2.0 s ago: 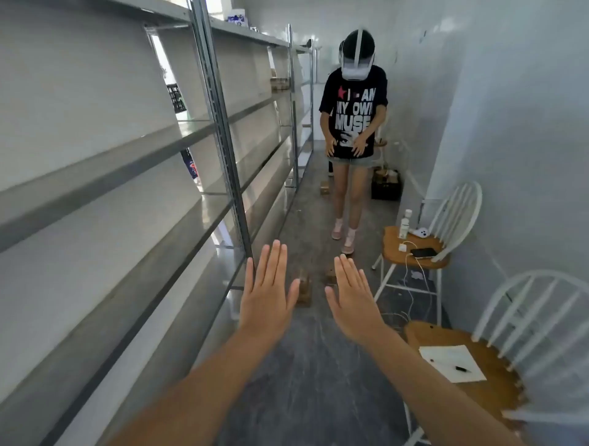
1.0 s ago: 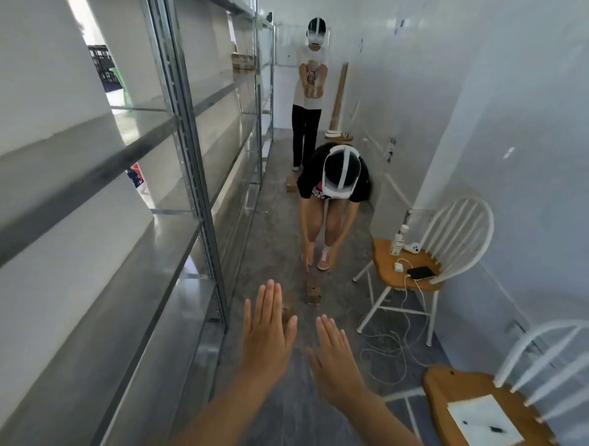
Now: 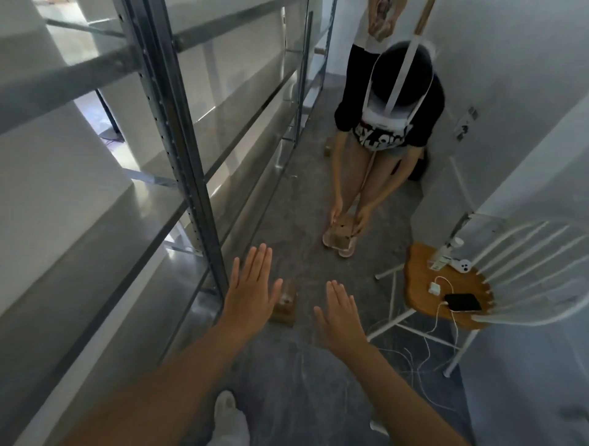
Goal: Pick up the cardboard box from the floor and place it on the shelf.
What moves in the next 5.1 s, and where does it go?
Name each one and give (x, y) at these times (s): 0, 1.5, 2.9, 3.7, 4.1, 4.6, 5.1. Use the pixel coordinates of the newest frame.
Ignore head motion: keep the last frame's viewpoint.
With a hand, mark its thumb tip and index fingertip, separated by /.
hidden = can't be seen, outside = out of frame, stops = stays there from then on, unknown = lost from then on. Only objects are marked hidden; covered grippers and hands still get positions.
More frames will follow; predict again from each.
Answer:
small taped cardboard box with green note: (286, 296) (286, 296) (287, 298) (282, 210) (270, 136) (146, 154) outside
left hand: (279, 278)/(267, 250) (278, 213)/(269, 213) (276, 289)/(275, 292) (270, 201)/(271, 203) (252, 126)/(246, 116) (92, 166)/(61, 122) unknown
right hand: (318, 303)/(331, 279) (314, 227)/(319, 226) (297, 298)/(294, 291) (300, 208)/(294, 197) (289, 142)/(282, 129) (179, 153)/(152, 133) outside

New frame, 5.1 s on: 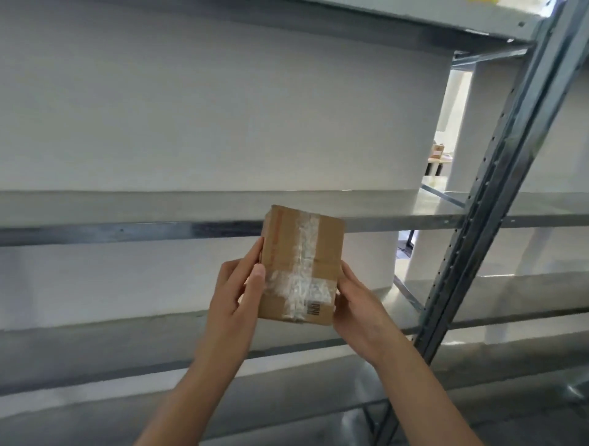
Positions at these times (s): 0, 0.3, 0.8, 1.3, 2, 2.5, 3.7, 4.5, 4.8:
small taped cardboard box with green note: (300, 265) (276, 281) (277, 279) (274, 271) (268, 263) (279, 274) (276, 293) (271, 282) (275, 276)
left hand: (256, 266)/(262, 235) (229, 292)/(233, 257) (227, 310)/(228, 267) (220, 303)/(234, 275) (235, 298)/(247, 273) (271, 305)/(241, 268) (259, 320)/(246, 277) (232, 301)/(224, 266) (240, 301)/(239, 266)
right hand: (327, 263)/(314, 252) (312, 269)/(295, 258) (318, 264)/(292, 264) (311, 284)/(301, 260) (321, 265)/(298, 259) (337, 272)/(309, 268) (320, 279)/(297, 277) (318, 281)/(294, 278) (320, 272)/(292, 272)

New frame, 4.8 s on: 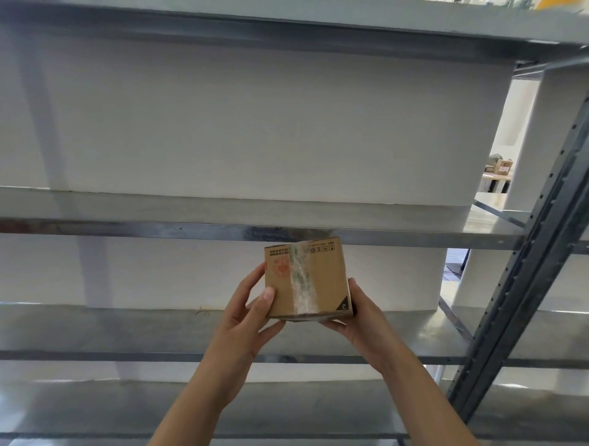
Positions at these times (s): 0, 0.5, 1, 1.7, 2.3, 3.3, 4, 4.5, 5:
small taped cardboard box with green note: (307, 279) (313, 281) (305, 269) (302, 261) (297, 266) (322, 269) (294, 235) (262, 242) (140, 308)
left hand: (272, 294)/(274, 265) (274, 292)/(278, 258) (269, 297)/(267, 252) (275, 325)/(264, 282) (272, 332)/(258, 295) (283, 299)/(275, 245) (286, 273)/(260, 240) (259, 299)/(213, 251) (134, 372)/(40, 320)
right hand: (352, 280)/(325, 278) (331, 279)/(318, 292) (334, 257)/(314, 269) (334, 253)/(316, 241) (341, 252)/(311, 246) (352, 235)/(329, 249) (361, 181)/(356, 196) (336, 234)/(323, 231) (229, 284)/(208, 256)

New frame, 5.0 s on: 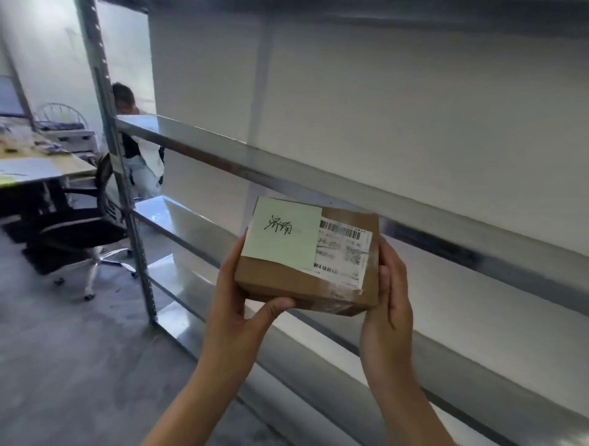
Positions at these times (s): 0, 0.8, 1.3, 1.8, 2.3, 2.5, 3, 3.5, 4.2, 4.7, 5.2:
small taped cardboard box with green note: (308, 256) outside outside outside (6, 146) (12, 142) (35, 150) (72, 158) (93, 179) (100, 184) (125, 180)
left hand: (291, 302)/(249, 235) outside outside outside outside outside (20, 164)/(28, 147) (58, 171)/(65, 157) (77, 188)/(88, 175) (84, 192)/(97, 182) (109, 189)/(118, 177)
right hand: (384, 269)/(371, 236) (43, 224)/(31, 199) outside (29, 159)/(29, 149) (43, 148)/(47, 140) (37, 145)/(48, 138) (57, 157)/(63, 147) (91, 163)/(97, 155) (108, 187)/(117, 182) (114, 194)/(122, 187) (143, 190)/(145, 180)

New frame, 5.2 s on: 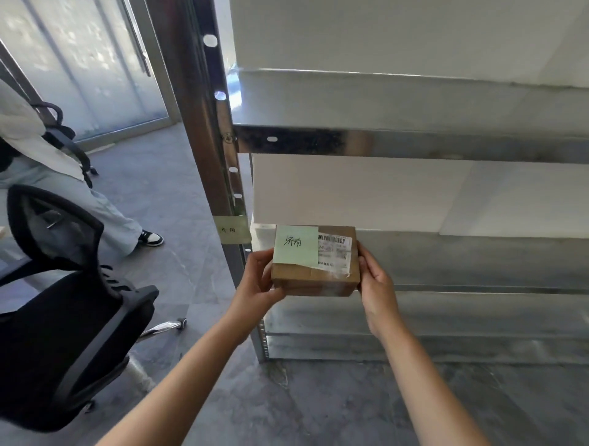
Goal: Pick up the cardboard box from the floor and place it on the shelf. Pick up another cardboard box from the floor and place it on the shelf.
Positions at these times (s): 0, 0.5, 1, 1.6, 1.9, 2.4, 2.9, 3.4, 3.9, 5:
small taped cardboard box with green note: (316, 259) (319, 248) (312, 249) (308, 249) (314, 250) (312, 252) (312, 252) hidden hidden hidden
left hand: (282, 292)/(279, 258) (300, 272)/(288, 236) (299, 271)/(286, 240) (289, 271)/(280, 240) (300, 277)/(281, 245) (309, 303)/(314, 303) (495, 281)/(497, 247) outside outside outside
right hand: (359, 259)/(352, 238) (356, 248)/(346, 231) (346, 246)/(334, 233) (342, 247)/(334, 236) (353, 251)/(349, 237) (376, 259)/(378, 248) (550, 286)/(569, 259) outside outside outside

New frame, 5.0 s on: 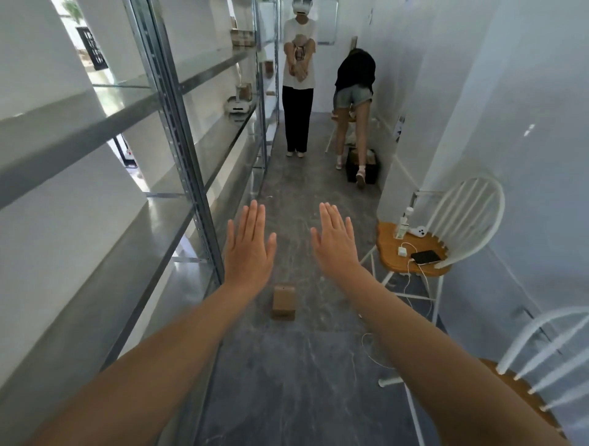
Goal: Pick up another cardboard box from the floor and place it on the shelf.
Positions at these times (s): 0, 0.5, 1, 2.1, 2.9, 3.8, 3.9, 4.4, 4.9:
plain brown cardboard box: (283, 302) (283, 302) (283, 302) (283, 302) (283, 302) (287, 301) (287, 300) (278, 256) (286, 182)
left hand: (270, 233)/(258, 206) (279, 194)/(268, 175) (278, 162)/(271, 148) (273, 192)/(264, 190) (268, 264)/(263, 265) (277, 295)/(274, 298) (277, 294)/(274, 296) (265, 251)/(263, 253) (271, 176)/(270, 176)
right hand: (315, 227)/(326, 203) (310, 189)/(316, 173) (302, 159)/(308, 147) (298, 192)/(298, 187) (290, 259)/(290, 254) (290, 288)/(294, 292) (289, 287)/(294, 291) (286, 243)/(286, 247) (305, 171)/(299, 173)

